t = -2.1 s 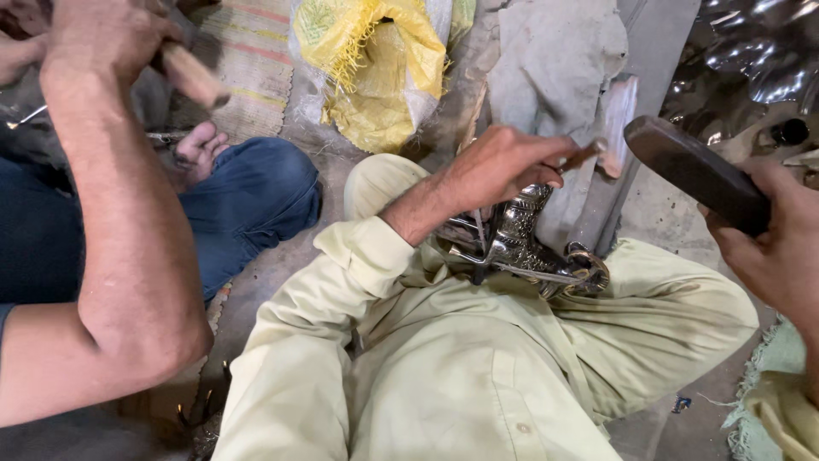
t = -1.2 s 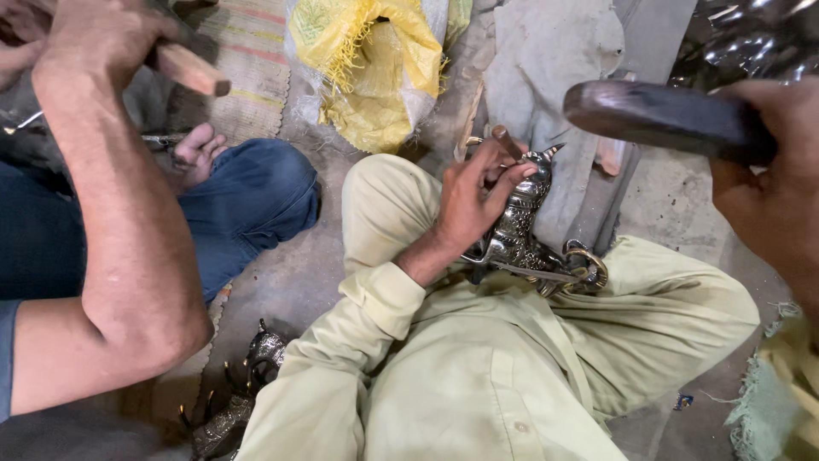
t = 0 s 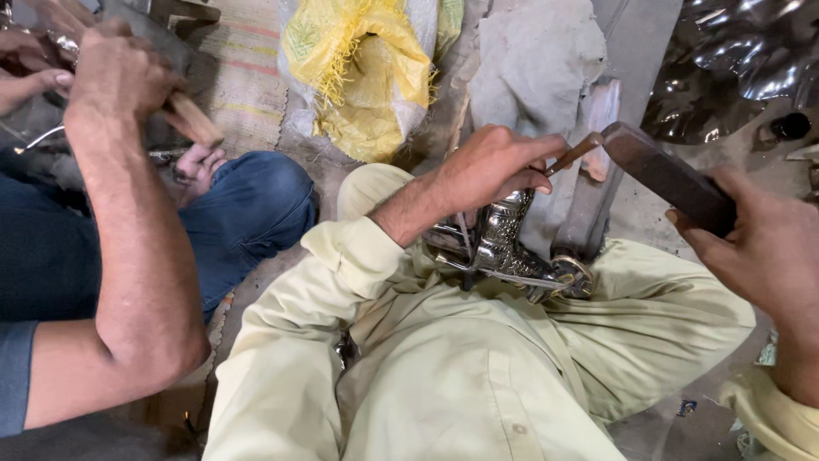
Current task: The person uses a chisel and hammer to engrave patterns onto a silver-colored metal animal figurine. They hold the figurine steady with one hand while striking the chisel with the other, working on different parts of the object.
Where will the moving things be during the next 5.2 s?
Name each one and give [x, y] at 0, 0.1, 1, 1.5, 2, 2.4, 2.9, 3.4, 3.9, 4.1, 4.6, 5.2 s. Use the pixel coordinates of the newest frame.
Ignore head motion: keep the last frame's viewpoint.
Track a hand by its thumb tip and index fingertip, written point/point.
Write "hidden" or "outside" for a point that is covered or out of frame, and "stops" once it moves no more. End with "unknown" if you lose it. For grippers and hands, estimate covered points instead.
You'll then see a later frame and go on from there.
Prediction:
small chisel with brown handle: [569, 158] [575, 159] [547, 151] [524, 147] [553, 150] [544, 136] [586, 155] [573, 146] [515, 144] [530, 137] [559, 141] [585, 144]
dark wooden bar mallet: [681, 187] [702, 180] [780, 115] [632, 109] [724, 91] [664, 161] [683, 166] [733, 123] [672, 98] [642, 105] [666, 115] [685, 155]
left hand: [550, 188]/[564, 150] [550, 189]/[569, 154] [537, 177]/[537, 151] [528, 174]/[514, 156] [548, 181]/[543, 152] [546, 172]/[547, 140] [554, 186]/[577, 151] [548, 177]/[558, 143] [529, 170]/[509, 151] [535, 169]/[519, 146] [547, 174]/[547, 142] [554, 178]/[569, 146]
right hand: [681, 224]/[709, 200] [689, 197]/[724, 178] [709, 146]/[723, 142] [691, 132]/[677, 84] [693, 136]/[704, 90] [697, 191]/[698, 158] [685, 188]/[704, 160] [689, 152]/[727, 120] [670, 117]/[681, 89] [694, 130]/[681, 92] [697, 141]/[694, 108] [670, 182]/[699, 156]

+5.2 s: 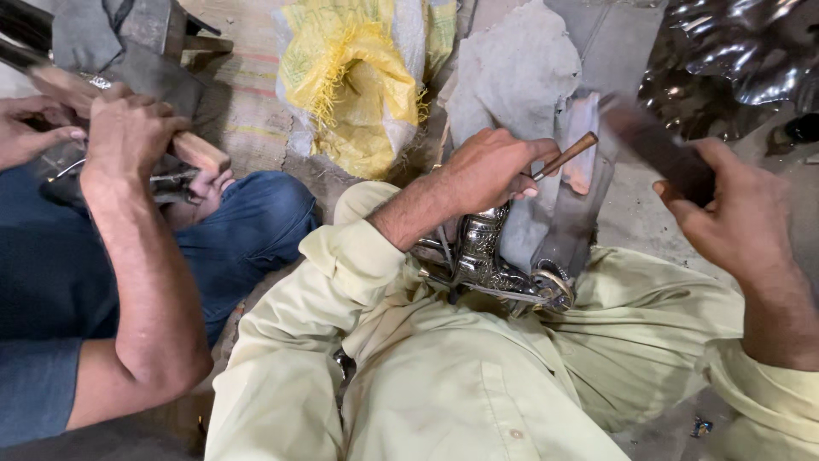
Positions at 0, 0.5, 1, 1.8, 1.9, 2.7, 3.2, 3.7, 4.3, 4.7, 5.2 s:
small chisel with brown handle: [564, 158] [516, 145] [537, 148] [569, 155] [572, 157] [527, 141] [545, 152] [573, 165] [577, 178] [577, 176] hidden
dark wooden bar mallet: [676, 164] [665, 148] [653, 120] [655, 190] [676, 183] [645, 186] [668, 129] [658, 180] [646, 204] [647, 213] [619, 247]
left hand: [535, 192]/[548, 160] [524, 180]/[509, 154] [530, 183]/[527, 154] [541, 191]/[557, 153] [539, 190]/[557, 158] [524, 178]/[519, 147] [533, 183]/[535, 154] [537, 194]/[554, 169] [533, 199]/[555, 183] [533, 199]/[556, 174] [477, 282]/[455, 276]
right hand: [661, 192]/[691, 164] [650, 180]/[677, 147] [681, 145]/[676, 107] [635, 226]/[651, 199] [640, 204]/[657, 183] [624, 220]/[647, 198] [675, 161]/[686, 124] [645, 217]/[667, 197] [631, 239]/[650, 220] [632, 247]/[647, 223] [588, 267]/[598, 246]

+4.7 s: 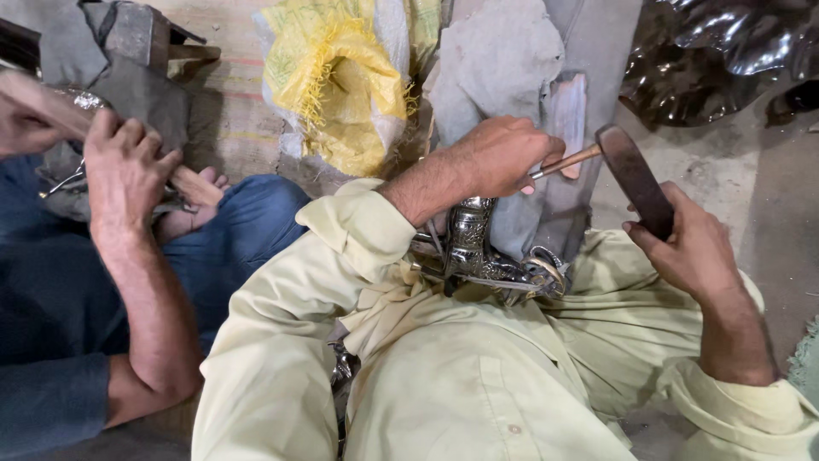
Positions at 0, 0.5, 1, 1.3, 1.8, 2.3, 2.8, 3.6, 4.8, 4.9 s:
small chisel with brown handle: [567, 161] hidden hidden hidden hidden hidden hidden hidden [475, 119] [478, 124]
dark wooden bar mallet: [642, 195] [615, 231] [598, 248] [608, 251] [599, 252] [602, 254] [602, 257] [595, 255] [616, 195] [617, 171]
left hand: [524, 188]/[545, 160] [463, 273]/[441, 267] [160, 150]/[171, 138] [178, 121]/[183, 125] [181, 127]/[187, 112] [169, 143]/[189, 132] [172, 147]/[186, 139] [238, 151]/[253, 124] [485, 160]/[480, 129] [484, 162]/[477, 132]
right hand: [629, 230]/[642, 206] [585, 253]/[594, 231] [568, 267]/[577, 247] [576, 267]/[587, 249] [575, 271]/[579, 251] [578, 266]/[585, 246] [576, 273]/[580, 255] [569, 274]/[574, 255] [597, 222]/[591, 187] [595, 206]/[605, 171]

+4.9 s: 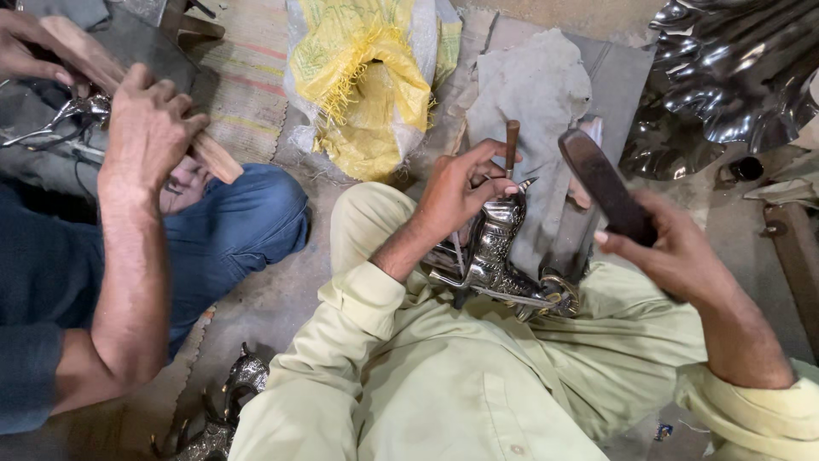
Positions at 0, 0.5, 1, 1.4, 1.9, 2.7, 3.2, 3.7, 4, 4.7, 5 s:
small chisel with brown handle: [511, 150] [523, 151] [536, 155] [543, 169] [530, 158] [486, 151] [488, 153] [482, 157] [497, 158] [517, 150] [521, 154]
dark wooden bar mallet: [621, 211] [628, 123] [669, 126] [685, 142] [677, 154] [596, 96] [578, 57] [579, 81] [598, 94] [627, 83] [664, 88]
left hand: [510, 186]/[509, 157] [520, 187]/[523, 155] [524, 193]/[532, 161] [523, 200]/[536, 171] [518, 191]/[522, 159] [506, 184]/[495, 165] [508, 185]/[494, 167] [506, 184]/[492, 166] [512, 187]/[498, 166] [525, 189]/[517, 164] [525, 192]/[515, 165]
right hand: [599, 240]/[608, 210] [663, 150]/[647, 97] [673, 168]/[687, 113] [684, 180]/[707, 151] [686, 188]/[688, 140] [626, 121]/[624, 74] [603, 96]/[579, 38] [624, 98]/[595, 63] [645, 91]/[609, 65] [667, 119]/[662, 65] [677, 141]/[681, 94]

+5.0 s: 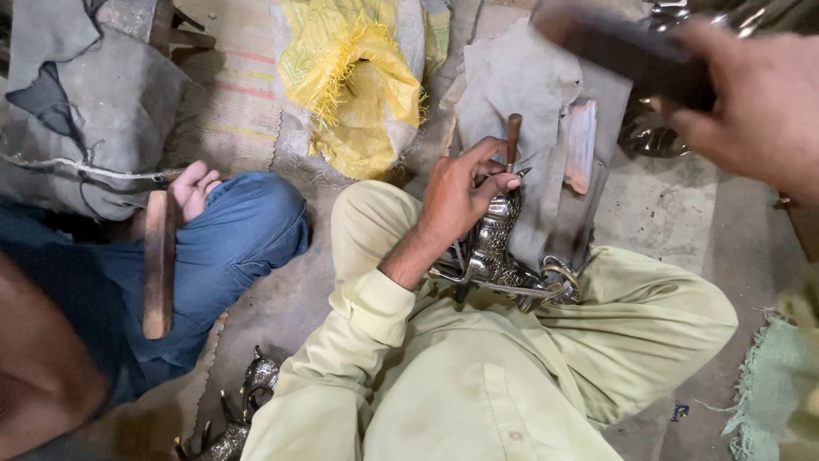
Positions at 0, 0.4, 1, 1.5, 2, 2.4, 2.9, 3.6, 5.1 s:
small chisel with brown handle: [512, 142] [538, 159] [478, 155] [479, 157] [513, 142] [536, 155] [484, 153] [500, 158] [520, 151]
dark wooden bar mallet: [653, 64] [726, 90] [574, 102] [574, 82] [618, 94] [646, 126] [622, 51] [590, 97] [696, 53]
left hand: [519, 180]/[507, 153] [527, 189]/[530, 157] [497, 180]/[481, 168] [499, 179]/[482, 168] [519, 178]/[508, 152] [528, 182]/[525, 155] [505, 181]/[486, 166] [515, 182]/[499, 173] [527, 180]/[513, 158]
right hand: [669, 118]/[671, 69] [684, 140]/[715, 87] [622, 101]/[591, 81] [609, 92]/[581, 60] [665, 120]/[649, 74] [685, 156]/[672, 116] [629, 97]/[640, 61] [650, 110]/[631, 77] [665, 90]/[680, 48]

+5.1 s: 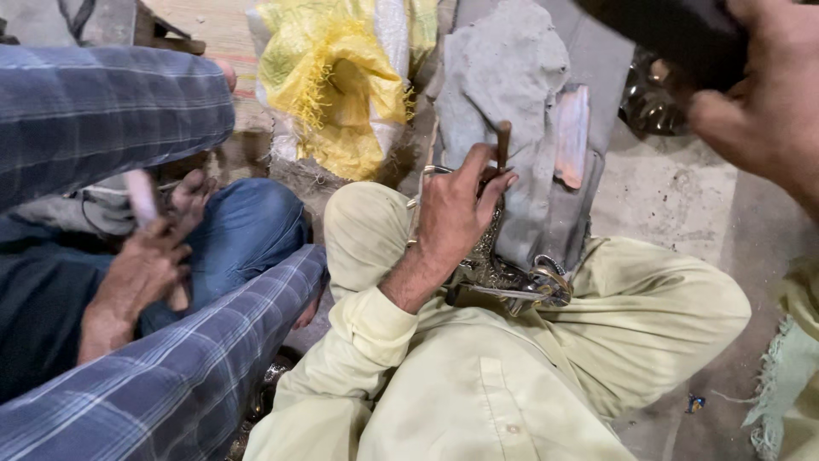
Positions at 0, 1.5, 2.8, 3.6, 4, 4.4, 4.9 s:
small chisel with brown handle: [502, 147] [538, 159] [497, 179] [522, 176] [481, 156] [470, 150] [467, 150]
dark wooden bar mallet: [685, 32] [630, 135] [599, 130] [672, 141] [668, 118] [563, 95] [613, 59]
left hand: [511, 178]/[495, 156] [521, 189]/[520, 165] [499, 200]/[498, 173] [504, 201]/[518, 171] [488, 184]/[477, 160] [479, 181]/[469, 161] [482, 181]/[470, 167]
right hand: [652, 75]/[667, 27] [658, 165]/[652, 127] [648, 136]/[620, 100] [702, 174]/[707, 143] [680, 164]/[679, 131] [618, 100]/[600, 74] [598, 81]/[574, 49]

